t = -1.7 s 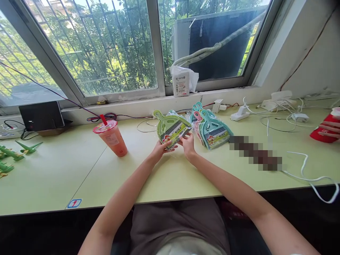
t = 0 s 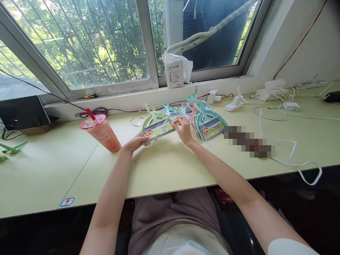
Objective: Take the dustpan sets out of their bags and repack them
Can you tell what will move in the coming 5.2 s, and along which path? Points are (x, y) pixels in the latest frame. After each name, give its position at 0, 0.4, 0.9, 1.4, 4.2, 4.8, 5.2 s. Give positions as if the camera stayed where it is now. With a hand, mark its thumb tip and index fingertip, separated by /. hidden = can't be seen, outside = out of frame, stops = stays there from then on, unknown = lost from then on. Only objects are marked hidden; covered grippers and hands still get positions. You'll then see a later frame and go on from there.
green dustpan set in clear bag: (157, 125) (157, 126) (161, 122) (160, 123) (137, 121) stops
teal dustpan: (172, 112) (172, 112) (172, 112) (172, 112) (172, 114) (151, 121) (155, 119)
small teal hand brush: hidden hidden hidden hidden (170, 114) (149, 121) (155, 119)
colorful paper label: hidden hidden hidden hidden (172, 120) (157, 123) (162, 124)
clear plastic bag: hidden hidden hidden hidden (171, 115) (150, 121) (153, 118)
left hand: (152, 139)/(153, 133) (150, 134)/(152, 130) (154, 129)/(145, 122) (153, 130)/(149, 129) (161, 115)/(157, 114) (151, 131)/(149, 128) (154, 132)/(149, 125)
right hand: (173, 123)/(173, 124) (171, 127)/(169, 125) (174, 125)/(173, 121) (167, 130)/(171, 125) (167, 136)/(162, 136) (170, 127)/(166, 119) (171, 127)/(169, 124)

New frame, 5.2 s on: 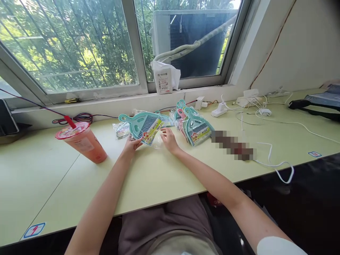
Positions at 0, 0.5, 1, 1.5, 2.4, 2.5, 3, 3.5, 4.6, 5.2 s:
teal dustpan: (144, 127) (152, 131) (155, 132) (155, 132) (130, 127) (135, 126) (155, 131) (132, 122) (139, 153) (139, 153)
small teal hand brush: (144, 125) (153, 129) (155, 129) (155, 130) (133, 126) (136, 124) (157, 130) (156, 141) (166, 156) (168, 155)
colorful paper label: (152, 131) (158, 136) (161, 136) (160, 136) (163, 151) (163, 151) (163, 151) (163, 151) hidden hidden
clear plastic bag: (142, 125) (134, 124) (127, 123) (124, 128) (129, 126) stops
left hand: (143, 139)/(139, 132) (138, 132)/(144, 134) (120, 135)/(127, 135) (122, 135)/(127, 134) (125, 131)/(127, 129) (138, 133)/(134, 127) (153, 138)/(150, 131) (118, 127)/(121, 127) (133, 139)/(132, 143) (136, 142)/(133, 143)
right hand: (161, 134)/(159, 131) (161, 132)/(162, 133) (163, 133)/(165, 131) (163, 133)/(165, 132) (163, 136)/(162, 124) (157, 137)/(155, 127) (154, 135)/(158, 134) (152, 139)/(155, 138) (167, 139)/(166, 140) (168, 145)/(167, 144)

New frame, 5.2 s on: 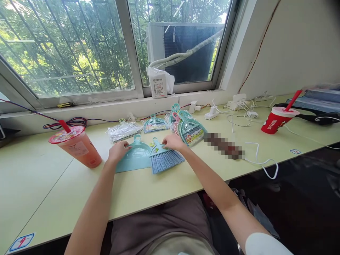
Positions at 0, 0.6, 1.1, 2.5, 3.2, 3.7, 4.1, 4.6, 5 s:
teal dustpan: (135, 156) (132, 142) (146, 145) (151, 142) (133, 131) (134, 133) (133, 133) (130, 130) (141, 132)
small teal hand brush: (164, 157) (143, 152) (147, 145) (152, 142) (134, 132) (135, 133) (134, 132) (132, 130) (141, 131)
colorful paper label: hidden hidden hidden hidden (147, 148) (151, 154) (156, 156) (152, 146) (154, 135)
left hand: (132, 146)/(129, 147) (131, 134)/(133, 134) (147, 141)/(147, 135) (149, 141)/(148, 137) (126, 131)/(129, 130) (126, 135)/(128, 131) (127, 134)/(127, 130) (130, 136)/(127, 131) (140, 138)/(138, 131)
right hand: (164, 148)/(163, 147) (148, 140)/(148, 138) (152, 134)/(153, 135) (152, 131)/(153, 130) (146, 156)/(145, 149) (150, 153)/(150, 151) (159, 159)/(150, 148) (152, 149)/(151, 145) (154, 134)/(155, 136)

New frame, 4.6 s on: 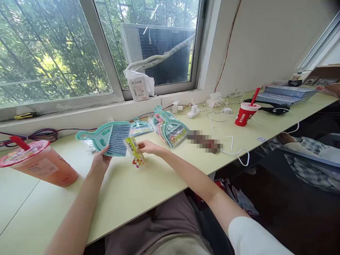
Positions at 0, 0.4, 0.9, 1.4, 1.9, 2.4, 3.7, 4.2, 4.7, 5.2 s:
teal dustpan: (109, 138) (122, 139) (127, 140) stops
small teal hand brush: (112, 137) (123, 138) (128, 139) stops
colorful paper label: (134, 152) (136, 141) (138, 142) (138, 143) (137, 143) stops
left hand: (109, 145)/(106, 139) (122, 146)/(118, 139) (131, 147)/(125, 139) (132, 149)/(126, 140) (130, 149)/(123, 139) (131, 150)/(125, 140) (132, 150)/(128, 143) stops
right hand: (135, 155)/(133, 151) (136, 139)/(138, 141) (140, 141)/(142, 143) (139, 141)/(142, 143) (142, 138)/(146, 135) (139, 142)/(139, 142) (138, 141)/(139, 142) (137, 140)/(138, 141) (135, 143)/(138, 142) (136, 144)/(138, 142)

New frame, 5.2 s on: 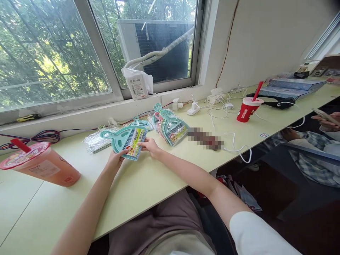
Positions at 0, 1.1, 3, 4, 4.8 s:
teal dustpan: (126, 141) (132, 137) (125, 141) (131, 135) (132, 135)
small teal hand brush: (127, 140) (132, 136) (125, 139) (130, 133) (131, 134)
clear plastic bag: (97, 139) (101, 146) hidden (125, 129) (126, 132)
left hand: (131, 149)/(127, 142) (120, 152)/(122, 149) unknown
right hand: (136, 143)/(138, 141) (140, 140)/(143, 138) (133, 145)/(136, 141) (137, 141)/(141, 139) (138, 140)/(137, 133)

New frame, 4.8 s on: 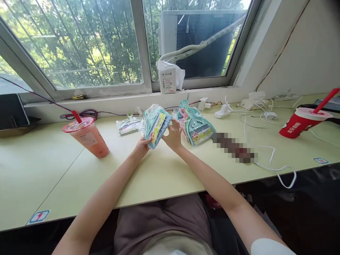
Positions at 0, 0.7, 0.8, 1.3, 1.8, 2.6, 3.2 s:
right hand: (161, 131)/(161, 124) (165, 128)/(166, 123) (168, 126)/(168, 120) (167, 128)/(166, 126) (169, 130)/(163, 129) (164, 129)/(166, 128) (169, 128)/(168, 128)

